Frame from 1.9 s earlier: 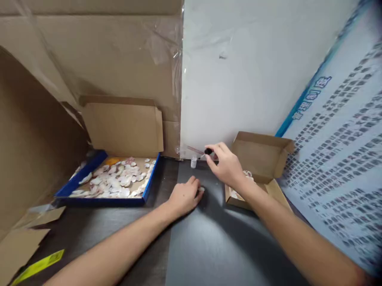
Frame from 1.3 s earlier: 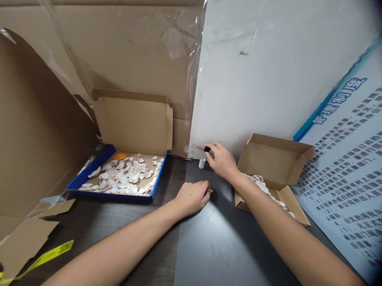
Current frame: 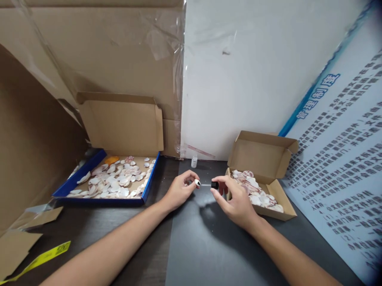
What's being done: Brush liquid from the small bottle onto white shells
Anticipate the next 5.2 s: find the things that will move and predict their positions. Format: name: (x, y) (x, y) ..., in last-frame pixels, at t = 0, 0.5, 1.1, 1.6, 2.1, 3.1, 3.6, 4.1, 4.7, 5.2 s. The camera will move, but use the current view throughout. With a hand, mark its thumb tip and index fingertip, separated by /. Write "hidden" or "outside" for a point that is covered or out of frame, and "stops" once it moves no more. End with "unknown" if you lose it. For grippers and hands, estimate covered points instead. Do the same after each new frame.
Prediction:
black-capped applicator brush: (211, 185) (213, 186) (215, 184) (214, 187) (214, 186) (215, 186) (212, 190) (209, 194) (206, 196) (208, 190)
small white shell: (197, 184) (199, 185) (200, 186) (198, 185) (201, 184) (197, 174) hidden hidden hidden hidden
left hand: (199, 183)/(199, 182) (201, 184)/(199, 184) (202, 185)/(200, 185) (204, 184)/(198, 182) (202, 182)/(199, 181) (199, 174)/(197, 170) (239, 190)/(248, 193) (216, 180)/(218, 184) (185, 195)/(192, 190) (198, 188)/(192, 183)
right hand: (214, 190)/(212, 183) (217, 190)/(214, 184) (217, 189)/(215, 183) (216, 191)/(214, 185) (216, 191)/(215, 185) (215, 191)/(215, 186) (209, 200)/(205, 188) (208, 199)/(208, 194) (207, 198)/(205, 196) (210, 195)/(208, 189)

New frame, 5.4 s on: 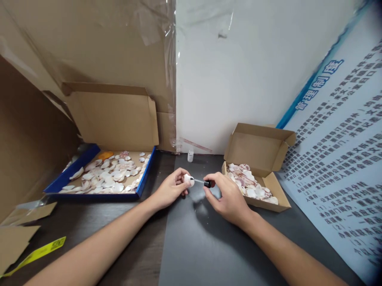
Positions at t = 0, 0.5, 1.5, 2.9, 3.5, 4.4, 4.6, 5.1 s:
black-capped applicator brush: (205, 183) (199, 141) (204, 147) (199, 149) (208, 151) (211, 170) (207, 175) (204, 182)
white scallop shell: (189, 180) hidden hidden hidden hidden (181, 182) (184, 183) (188, 184)
left hand: (194, 184)/(189, 180) (189, 161)/(186, 158) (194, 158)/(192, 160) (197, 159)/(195, 157) (196, 161)/(194, 159) (182, 184)/(184, 183) (187, 185)/(186, 179) (190, 187)/(188, 179)
right hand: (207, 189)/(204, 183) (200, 144)/(197, 139) (198, 148)/(202, 150) (194, 149)/(198, 149) (208, 154)/(208, 149) (214, 174)/(211, 166) (209, 179)/(207, 172) (205, 184)/(203, 178)

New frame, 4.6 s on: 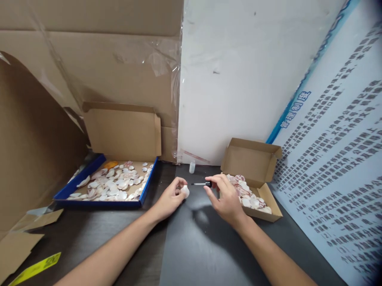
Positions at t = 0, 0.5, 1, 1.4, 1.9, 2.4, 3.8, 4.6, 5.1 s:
black-capped applicator brush: (206, 184) (203, 190) (200, 193) (201, 198) (200, 194) (201, 193) (201, 193) (201, 193) (201, 197)
left hand: (187, 194)/(187, 187) (190, 195)/(189, 188) (189, 194)/(189, 190) (190, 192)/(190, 190) (191, 188)/(187, 192) stops
right hand: (208, 188)/(206, 181) (204, 192)/(202, 187) (200, 195)/(200, 192) (199, 199)/(200, 200) (200, 196)/(201, 195) (200, 196)/(201, 195) (201, 196)/(201, 195) (200, 197)/(199, 194) (200, 199)/(197, 196)

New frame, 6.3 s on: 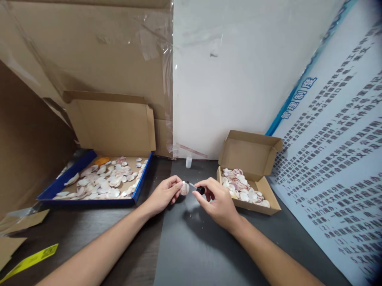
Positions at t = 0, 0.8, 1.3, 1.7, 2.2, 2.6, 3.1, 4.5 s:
black-capped applicator brush: (198, 189) (194, 197) (194, 195) (192, 200) (195, 195) (195, 195) (195, 193) (196, 190)
right hand: (195, 194)/(195, 190) (192, 201)/(195, 197) (191, 200)/(194, 196) (191, 204)/(193, 199) (193, 201)/(194, 196) (193, 199)/(193, 195) (192, 199)/(194, 193) (196, 193)/(197, 192)

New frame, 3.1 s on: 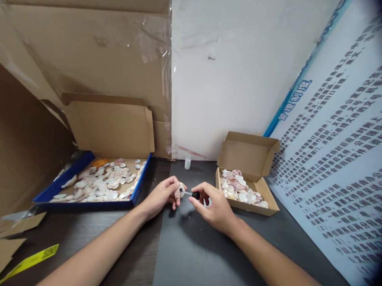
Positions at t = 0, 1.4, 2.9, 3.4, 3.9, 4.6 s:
right hand: (191, 200)/(193, 195) (195, 195)/(196, 193) (195, 195)/(197, 193) (194, 196)/(197, 195) (196, 195)/(196, 191) (197, 195)/(199, 195)

